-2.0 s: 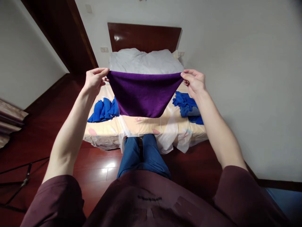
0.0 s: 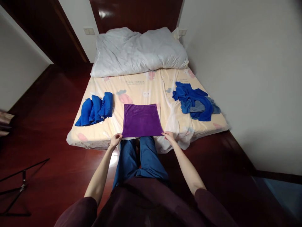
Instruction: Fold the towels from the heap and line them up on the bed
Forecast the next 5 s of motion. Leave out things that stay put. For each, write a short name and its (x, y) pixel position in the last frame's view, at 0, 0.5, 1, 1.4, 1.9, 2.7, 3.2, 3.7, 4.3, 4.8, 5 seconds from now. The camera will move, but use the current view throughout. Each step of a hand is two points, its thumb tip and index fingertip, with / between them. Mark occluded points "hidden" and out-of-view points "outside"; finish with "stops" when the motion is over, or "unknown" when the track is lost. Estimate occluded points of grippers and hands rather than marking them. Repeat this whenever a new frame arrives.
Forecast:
left hand: (125, 135)/(122, 136) (125, 134)/(123, 135) (127, 110)/(125, 111) (125, 108)/(124, 106) (137, 110)/(136, 106) (135, 111)/(132, 106) (135, 123)/(134, 117) (129, 128)/(127, 122) (126, 139)/(129, 135) (125, 137)/(129, 132) (124, 134)/(127, 132)
right hand: (160, 132)/(163, 134) (160, 130)/(161, 130) (155, 109)/(156, 109) (157, 107)/(157, 107) (145, 110)/(144, 106) (150, 108)/(152, 103) (146, 121)/(147, 115) (156, 121)/(157, 116) (160, 138)/(157, 132) (161, 135)/(157, 131) (162, 134)/(158, 130)

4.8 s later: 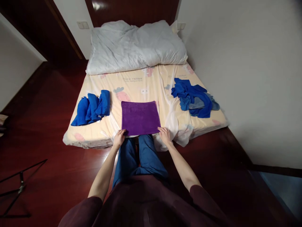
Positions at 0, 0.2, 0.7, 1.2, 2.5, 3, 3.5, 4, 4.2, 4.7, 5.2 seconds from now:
left hand: (123, 136)/(127, 131) (123, 133)/(125, 131) (123, 130)/(124, 130) (122, 126)/(122, 128) (124, 126)/(121, 124) (137, 130)/(137, 123) (129, 129)/(131, 122) (125, 130)/(130, 125) (123, 135)/(128, 129) (123, 128)/(123, 129) (122, 126)/(122, 129)
right hand: (161, 133)/(156, 129) (161, 132)/(157, 128) (161, 129)/(158, 127) (160, 125)/(160, 126) (160, 122)/(161, 122) (144, 128)/(142, 121) (155, 127)/(154, 121) (158, 128)/(154, 123) (160, 131)/(156, 125) (160, 126)/(160, 126) (160, 122)/(161, 126)

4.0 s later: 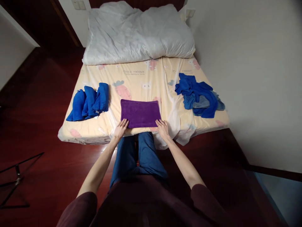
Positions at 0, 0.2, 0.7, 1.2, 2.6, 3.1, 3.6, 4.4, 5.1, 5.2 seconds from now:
left hand: (124, 127)/(129, 121) (122, 132)/(127, 126) (122, 125)/(121, 126) (121, 123)/(120, 126) (124, 126)/(128, 119) (122, 131)/(126, 125) (121, 120)/(121, 121) (127, 124)/(126, 119) (125, 125)/(127, 117) (124, 124)/(126, 118)
right hand: (159, 126)/(154, 121) (161, 129)/(156, 123) (161, 124)/(161, 124) (161, 120)/(161, 124) (160, 124)/(156, 118) (162, 128)/(159, 122) (161, 117)/(162, 122) (159, 118)/(158, 113) (158, 122)/(154, 115) (159, 121)/(155, 114)

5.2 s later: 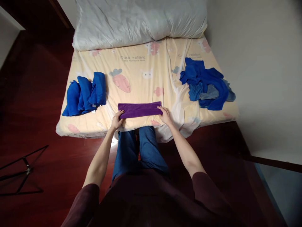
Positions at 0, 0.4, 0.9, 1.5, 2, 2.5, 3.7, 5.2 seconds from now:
purple towel: (140, 110) (140, 108) (141, 105) (141, 104) (141, 105) (140, 105) (104, 90) (111, 89)
left hand: (123, 118)/(125, 112) (122, 113)/(121, 111) (120, 104)/(120, 106) (134, 106)/(131, 99) (131, 106)/(129, 102) (127, 109)/(126, 107) (112, 107)/(110, 104) (134, 121)/(137, 119)
right hand: (161, 114)/(157, 107) (159, 109)/(160, 107) (159, 100)/(160, 103) (148, 103)/(148, 96) (160, 105)/(162, 102) (157, 98)/(159, 100) (87, 81)/(86, 74) (149, 152)/(154, 145)

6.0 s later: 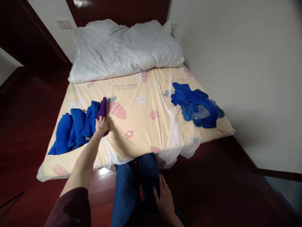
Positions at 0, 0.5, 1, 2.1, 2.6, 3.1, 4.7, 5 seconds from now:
purple towel: (102, 114) (100, 113) (98, 111) (102, 118) (102, 118) (102, 118) (59, 120) (56, 135)
long blue towel: (202, 103) (202, 103) (202, 103) hidden hidden (153, 122) (138, 129) (138, 129)
left hand: (108, 126)/(109, 122) (103, 118)/(102, 113) (100, 117)/(98, 112) (131, 188)/(133, 177) (131, 189)/(133, 178) (114, 168)/(117, 161) (76, 145)/(73, 137) (74, 151)/(67, 144)
right hand: (155, 186)/(158, 174) (155, 186)/(159, 173) (158, 177)/(159, 168) unknown

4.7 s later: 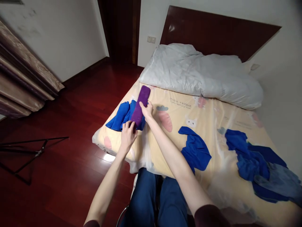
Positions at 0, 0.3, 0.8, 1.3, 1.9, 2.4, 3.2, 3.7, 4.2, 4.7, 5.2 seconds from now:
purple towel: (141, 106) (130, 115) (133, 125) stops
long blue towel: (195, 150) (195, 150) (200, 154) (220, 207) outside outside outside outside outside outside outside
left hand: (135, 130)/(136, 123) (127, 132)/(125, 125) (152, 212)/(160, 210) (166, 206)/(175, 196) outside outside (78, 174)/(81, 158) (76, 186)/(88, 172) (121, 150)/(125, 145) (149, 127)/(148, 123) (158, 140)/(155, 140)

